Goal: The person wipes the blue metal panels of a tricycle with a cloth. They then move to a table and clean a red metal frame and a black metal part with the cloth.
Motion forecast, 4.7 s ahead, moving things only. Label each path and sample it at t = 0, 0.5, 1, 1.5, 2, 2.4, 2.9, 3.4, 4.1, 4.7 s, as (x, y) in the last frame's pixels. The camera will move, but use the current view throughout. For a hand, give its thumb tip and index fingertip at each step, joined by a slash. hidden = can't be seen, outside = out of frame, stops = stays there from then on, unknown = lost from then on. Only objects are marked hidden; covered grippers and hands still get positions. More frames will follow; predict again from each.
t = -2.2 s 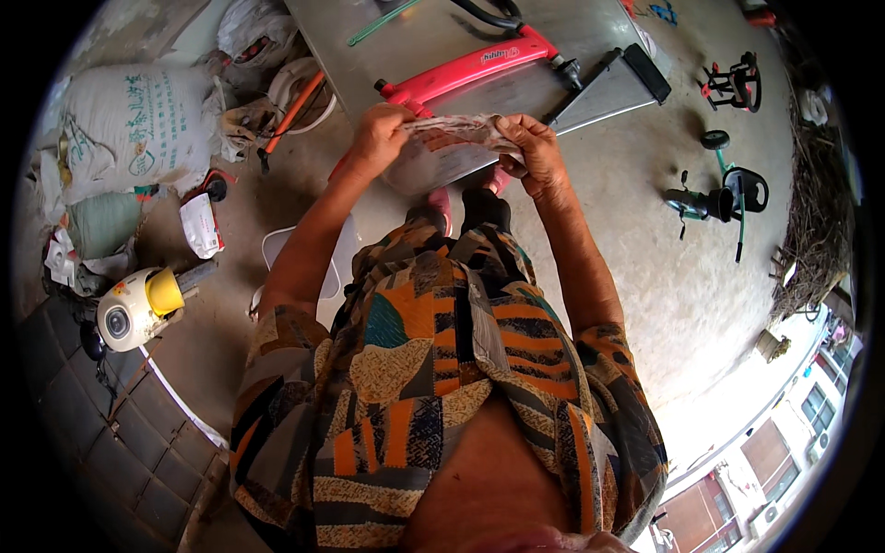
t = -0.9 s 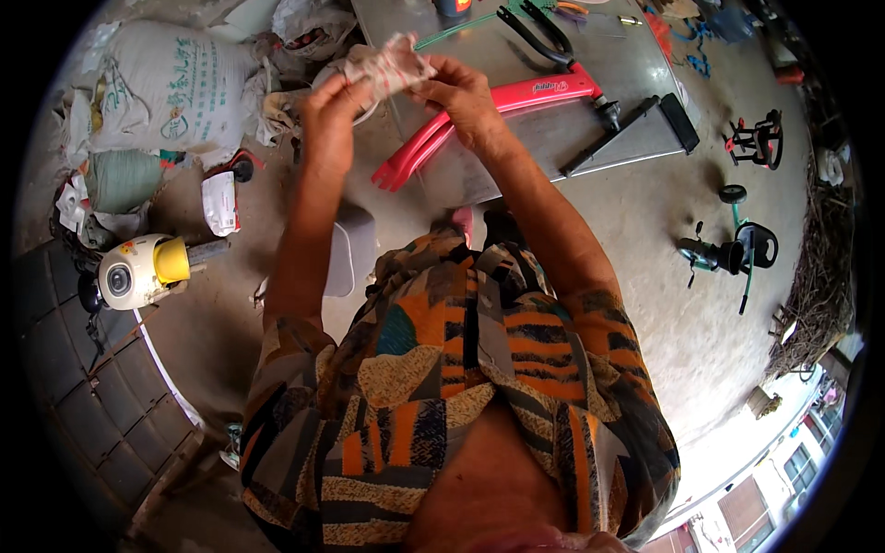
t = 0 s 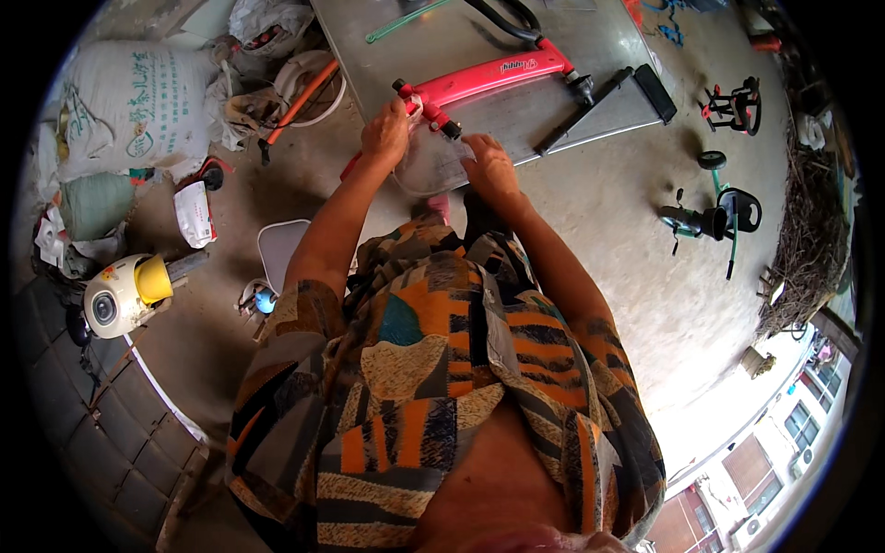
crumpled pinkish patterned cloth: (412, 108) (369, 163) (416, 105) (374, 184) (386, 192) (410, 165) (407, 142) (364, 196) (506, 87) (508, 81)
red bike frame with black fork and handlebar: (483, 77) (476, 82) (477, 80) (476, 82) (474, 81) (474, 81) (474, 81) (474, 81) (470, 87) (461, 93)
left hand: (406, 115)/(398, 109) (377, 170)/(359, 163) (417, 117)/(409, 107) (351, 168)/(357, 168) (365, 186)/(373, 178) (396, 152)/(390, 147) (400, 140)/(393, 124) (354, 194)/(348, 201) (496, 85)/(493, 64) (491, 84)/(486, 62)
right hand: (466, 163)/(467, 140) (448, 150)/(449, 128) (450, 160)/(451, 135) (447, 160)/(450, 128) (475, 180)/(481, 157) (499, 197)/(502, 183) (546, 211)/(546, 203) (538, 160)/(546, 150) (560, 174)/(556, 173) (545, 139)/(550, 149)

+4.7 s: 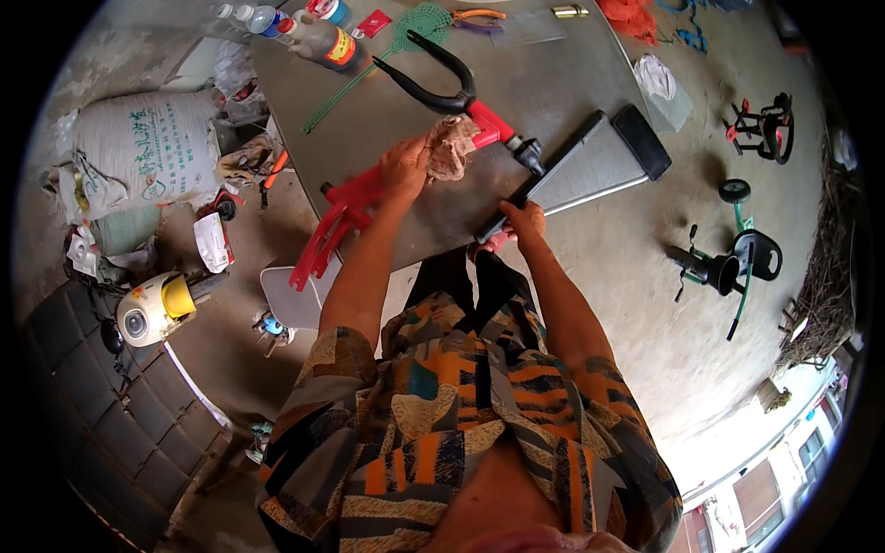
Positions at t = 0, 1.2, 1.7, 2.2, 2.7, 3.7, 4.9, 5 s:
crumpled pinkish patterned cloth: (449, 147) (465, 148) (442, 108) (432, 74) (493, 152) (382, 189) (498, 157) (494, 155)
red bike frame with black fork and handlebar: (401, 166) (418, 174) (418, 164) (392, 140) (441, 165) (428, 206) (438, 181) (439, 181)
left hand: (430, 153)/(423, 128) (464, 168)/(457, 143) (450, 157)/(447, 138) (429, 130)/(439, 109) (449, 159)/(467, 137) (383, 204)/(386, 200) (428, 215)/(406, 183) (428, 216)/(407, 185)
right hand: (500, 204)/(509, 212) (519, 232)/(514, 237) (467, 230)/(476, 232) (462, 191)/(476, 198) (370, 177)/(389, 184) (439, 61)/(442, 75) (514, 171)/(503, 157) (509, 161)/(502, 151)

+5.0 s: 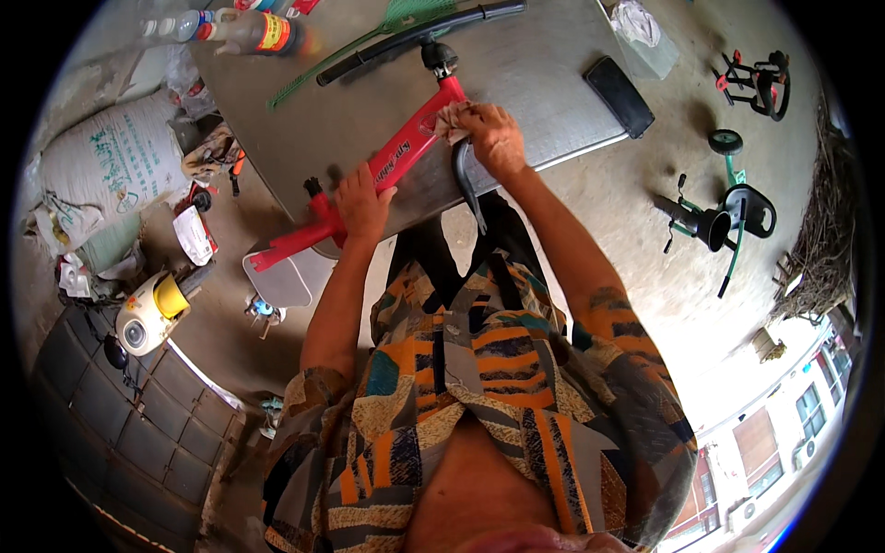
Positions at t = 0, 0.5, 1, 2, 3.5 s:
crumpled pinkish patterned cloth: (452, 122) (467, 154) (477, 147) (467, 122) (631, 166)
left hand: (391, 191)/(365, 163) (388, 185)/(359, 157) (386, 184)/(357, 155) (388, 180)/(360, 153) (491, 171)/(476, 157)
right hand: (470, 127)/(461, 117) (480, 151)/(465, 145) (496, 151)/(476, 136) (479, 135)/(462, 123) (639, 176)/(636, 162)

